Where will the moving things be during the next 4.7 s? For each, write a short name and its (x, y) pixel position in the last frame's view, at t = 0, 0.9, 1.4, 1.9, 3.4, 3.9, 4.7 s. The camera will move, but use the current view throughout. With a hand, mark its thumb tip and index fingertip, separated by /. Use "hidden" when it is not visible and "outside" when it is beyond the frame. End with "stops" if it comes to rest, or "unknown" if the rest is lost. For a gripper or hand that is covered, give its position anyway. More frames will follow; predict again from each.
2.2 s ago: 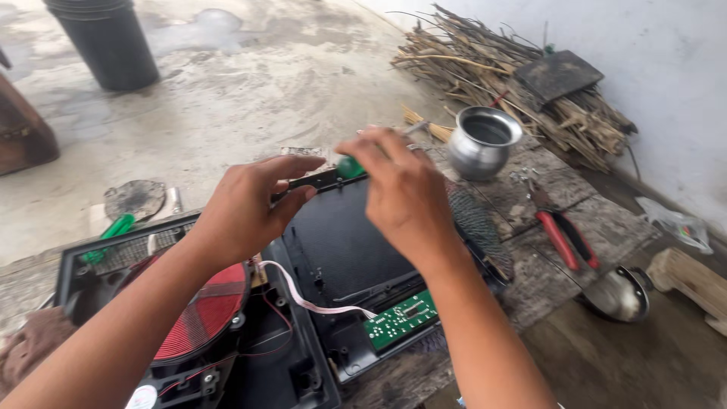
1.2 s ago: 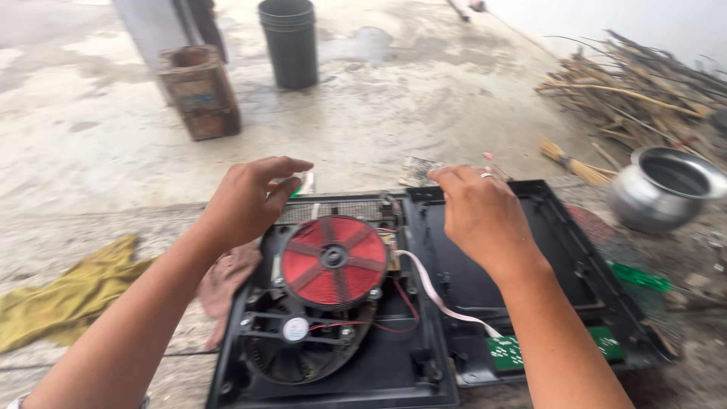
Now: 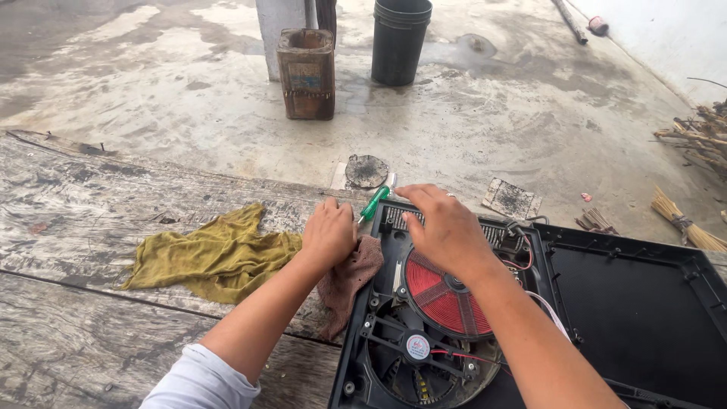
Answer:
green-handled screwdriver: (366, 214) (402, 222) (410, 227) (412, 229) (424, 242) (420, 244) (569, 267)
left hand: (355, 221)/(345, 213) (398, 243)/(409, 239) (399, 247)/(406, 239) (400, 254)/(407, 233) (406, 271)/(412, 259) (405, 275)/(413, 264) (537, 306)/(535, 305)
right hand: (406, 214)/(399, 192) (412, 207)/(403, 176) (408, 213)/(408, 180) (409, 220)/(407, 192) (425, 237)/(414, 208) (413, 235)/(416, 218) (580, 237)/(618, 171)

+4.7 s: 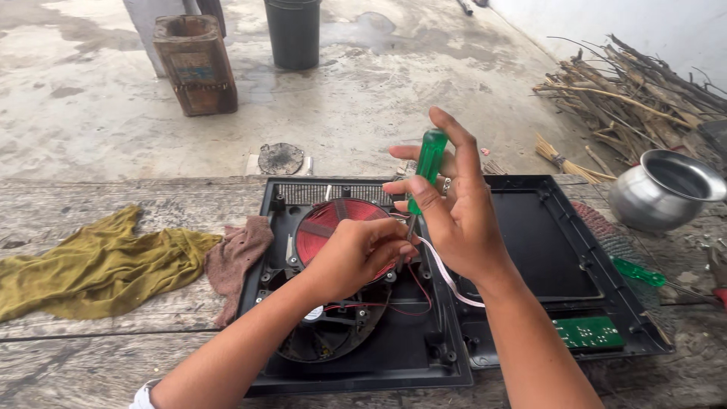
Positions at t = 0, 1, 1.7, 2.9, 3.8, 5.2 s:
green-handled screwdriver: (416, 206) (407, 219) (408, 224) (414, 230) (435, 166) (387, 154)
left hand: (406, 248)/(407, 248) (400, 258)/(394, 256) (399, 263)/(397, 259) (398, 271)/(404, 267) (403, 208)/(410, 199) (381, 195)/(381, 189)
right hand: (412, 176)/(431, 112) (413, 185)/(397, 146) (421, 201)/(404, 162) (422, 209)/(417, 168) (455, 127)/(464, 93) (380, 121)/(388, 92)

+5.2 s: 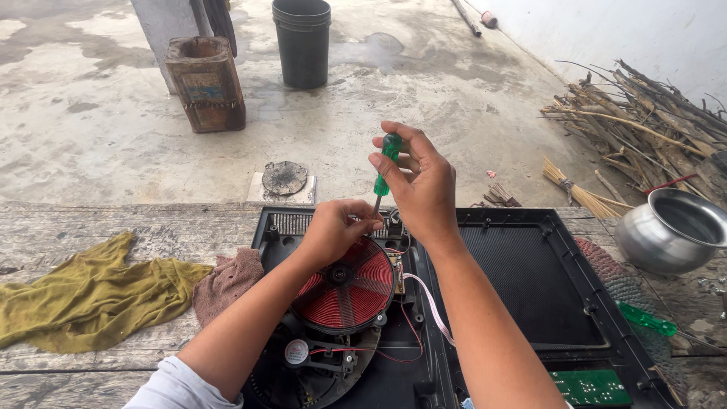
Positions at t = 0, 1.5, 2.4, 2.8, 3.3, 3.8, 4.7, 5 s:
green-handled screwdriver: (382, 186) (374, 200) (371, 206) (370, 204) (362, 206) (324, 181) (269, 256) (251, 270)
left hand: (377, 226)/(377, 219) (370, 238)/(374, 231) (367, 238)/(368, 231) (362, 240)/(365, 233) (365, 240)/(369, 234) (313, 225)/(317, 217) (273, 290)/(277, 283) (255, 302)/(265, 294)
right hand: (373, 157)/(382, 128) (369, 172)/(388, 148) (371, 187)/(369, 160) (374, 184)/(370, 152) (351, 186)/(361, 155) (323, 151)/(328, 113) (261, 222)/(268, 185) (236, 243)/(241, 200)

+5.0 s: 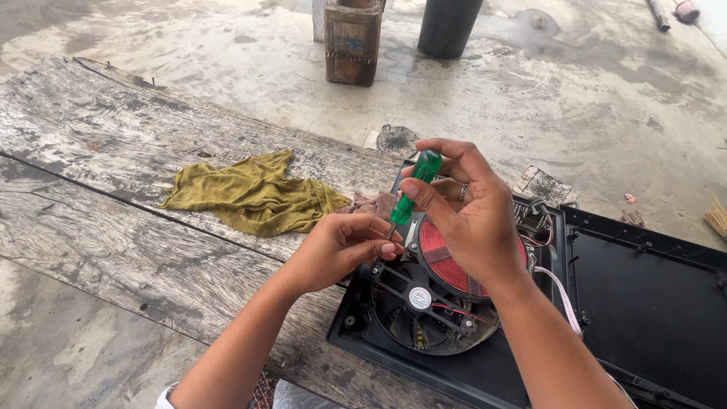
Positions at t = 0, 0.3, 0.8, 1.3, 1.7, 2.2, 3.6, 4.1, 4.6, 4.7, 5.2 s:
green-handled screwdriver: (400, 216) (398, 214) (403, 224) (413, 229) (487, 247) (511, 272) (528, 244) (522, 196) (543, 259) (538, 260) (566, 250)
left hand: (388, 246)/(396, 242) (389, 246)/(395, 241) (392, 256)/(398, 254) (393, 258)/(404, 253) (468, 285)/(469, 289) (489, 305)/(492, 309) (494, 283)/(499, 282) (532, 245)/(535, 239) (537, 280)/(541, 272) stops
right hand: (408, 185)/(419, 147) (402, 183)/(413, 145) (403, 197)/(388, 161) (415, 211)/(416, 181) (507, 187)/(485, 166) (538, 221)/(517, 192) (567, 219)/(564, 179) (575, 239)/(560, 225) (617, 209)/(588, 180) (617, 216)/(579, 188) (619, 227)/(580, 193)

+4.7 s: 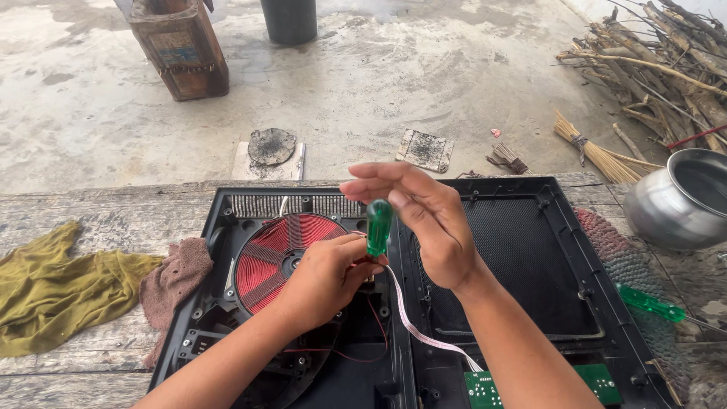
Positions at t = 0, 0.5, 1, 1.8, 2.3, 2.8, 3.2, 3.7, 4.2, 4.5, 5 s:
green-handled screwdriver: (376, 247) (381, 234) (381, 235) (380, 237) (376, 249) (378, 244) (382, 237) (365, 242) (88, 207) (44, 277) (32, 292)
left hand: (377, 267)/(380, 259) (378, 266)/(381, 258) (378, 268)/(379, 258) (378, 268)/(374, 258) (373, 272)/(378, 265) (374, 274)/(378, 264) (375, 273)/(379, 264) (378, 266)/(384, 257) (74, 252)/(85, 243) (48, 321)/(43, 309) (178, 275)/(169, 246)
right hand: (397, 194)/(360, 174) (395, 208)/(363, 179) (394, 204)/(361, 179) (391, 207)/(360, 180) (366, 239)/(369, 203) (371, 221)/(355, 212) (372, 209)/(369, 195) (358, 204)/(361, 174) (231, 235)/(231, 211) (220, 257)/(217, 228) (299, 227)/(296, 207)

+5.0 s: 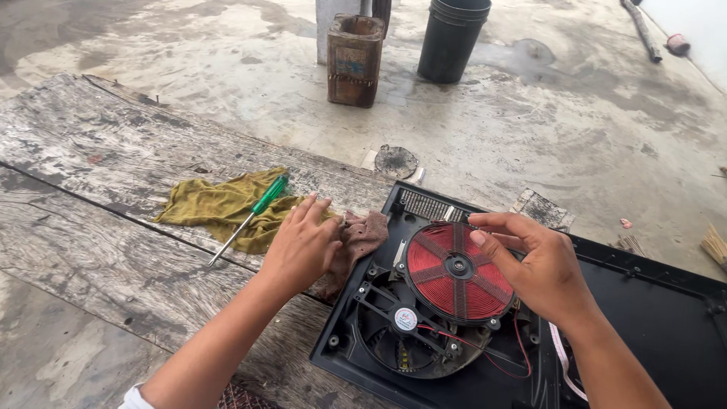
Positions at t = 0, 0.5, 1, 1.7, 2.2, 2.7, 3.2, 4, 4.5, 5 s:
pinkish-brown rag: (357, 240) (436, 229) (616, 257) (578, 327) (550, 271) (542, 276) (538, 289) (613, 316) (602, 334) (553, 307)
left hand: (334, 242)/(336, 216) (419, 217)/(422, 207) (464, 251)/(455, 216) (463, 277)/(449, 229) (462, 274)/(448, 228) (461, 274)/(448, 229) (464, 278)/(451, 230) (516, 312)/(544, 286) (511, 331)/(531, 331) (507, 332)/(523, 331)
right hand: (475, 239)/(472, 222) (483, 262)/(481, 225) (609, 239)/(626, 234) (553, 305)/(555, 277) (546, 277)/(546, 263) (550, 302)/(531, 275) (562, 318)/(536, 279) (588, 318)/(606, 301) (617, 312)/(622, 299) (555, 351)/(543, 333)

